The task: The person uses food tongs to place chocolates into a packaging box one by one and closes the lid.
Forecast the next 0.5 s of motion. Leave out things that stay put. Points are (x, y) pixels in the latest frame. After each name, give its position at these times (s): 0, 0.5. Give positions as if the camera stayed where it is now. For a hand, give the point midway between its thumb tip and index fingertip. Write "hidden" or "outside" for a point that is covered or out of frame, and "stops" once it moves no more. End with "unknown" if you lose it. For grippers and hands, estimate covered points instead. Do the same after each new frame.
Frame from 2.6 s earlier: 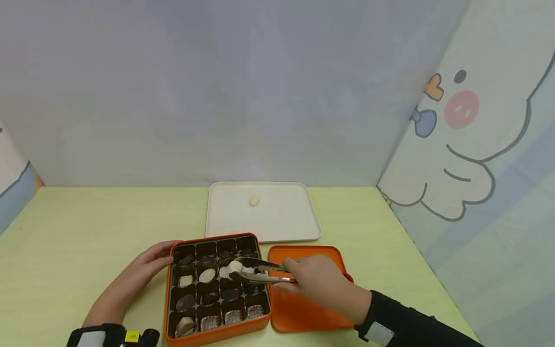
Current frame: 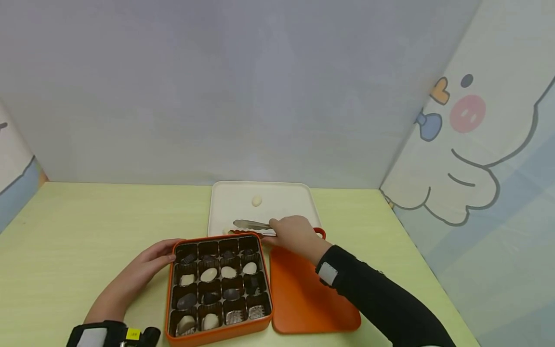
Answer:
white oval chocolate: (227, 231) (227, 219)

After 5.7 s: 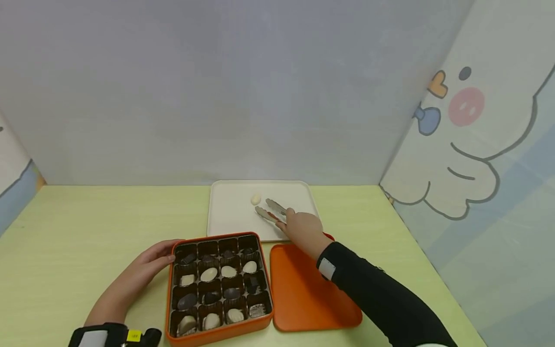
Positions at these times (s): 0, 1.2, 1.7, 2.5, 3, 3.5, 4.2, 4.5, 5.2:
metal tongs with red handles: (289, 223) (288, 221) (296, 228) (309, 238) (316, 249) (313, 268) (310, 284) (310, 285) (310, 272)
white oval chocolate: (256, 199) (262, 203) (270, 211) (278, 221) (274, 231) (259, 261) (255, 296) (255, 310) (255, 310)
right hand: (280, 219) (278, 217) (286, 225) (298, 235) (300, 244) (295, 261) (292, 276) (292, 276) (290, 261)

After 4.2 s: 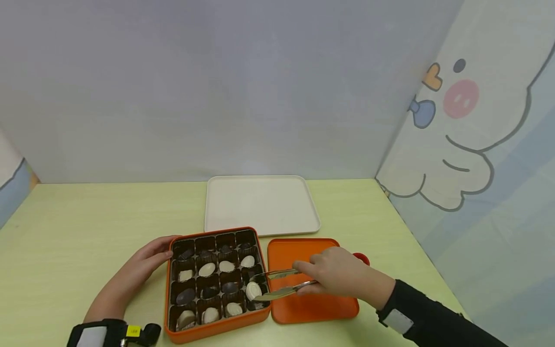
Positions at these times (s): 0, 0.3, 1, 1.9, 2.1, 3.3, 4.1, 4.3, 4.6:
metal tongs with red handles: (307, 277) (307, 278) (307, 265) (323, 220) stops
white oval chocolate: (253, 290) (254, 303) stops
right hand: (289, 270) (289, 270) (287, 255) (305, 213) (305, 212) (298, 237) (290, 286) stops

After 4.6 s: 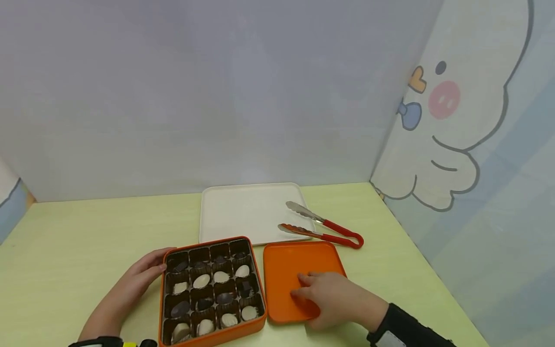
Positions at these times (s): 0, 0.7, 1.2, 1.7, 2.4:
white oval chocolate: (206, 327) (206, 327) (213, 323) (227, 317) (244, 317)
white oval chocolate: (229, 320) (229, 320) (236, 317) (250, 313) (266, 314)
white oval chocolate: (249, 312) (249, 312) (256, 311) (270, 308) (286, 309)
orange square lid: (306, 281) (306, 266) (310, 245) (315, 224) (284, 235)
orange compartmented chocolate box: (212, 291) (212, 291) (221, 289) (236, 285) (252, 286)
left hand: (178, 247) (173, 267) (182, 268) (196, 264) (209, 266)
right hand: (290, 294) (300, 278) (307, 238) (331, 219) (312, 215)

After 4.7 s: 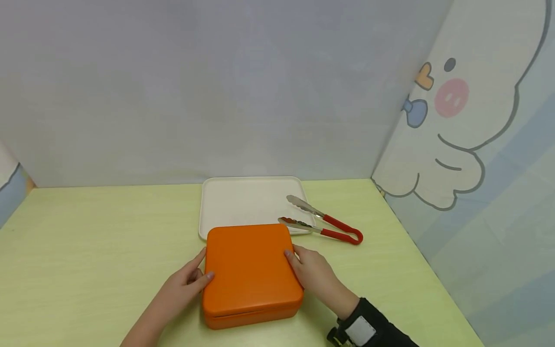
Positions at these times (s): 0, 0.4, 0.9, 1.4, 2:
left hand: (214, 249) (214, 251) (220, 249) (227, 258) (227, 256)
right hand: (280, 239) (280, 240) (268, 244) (266, 254) (264, 254)

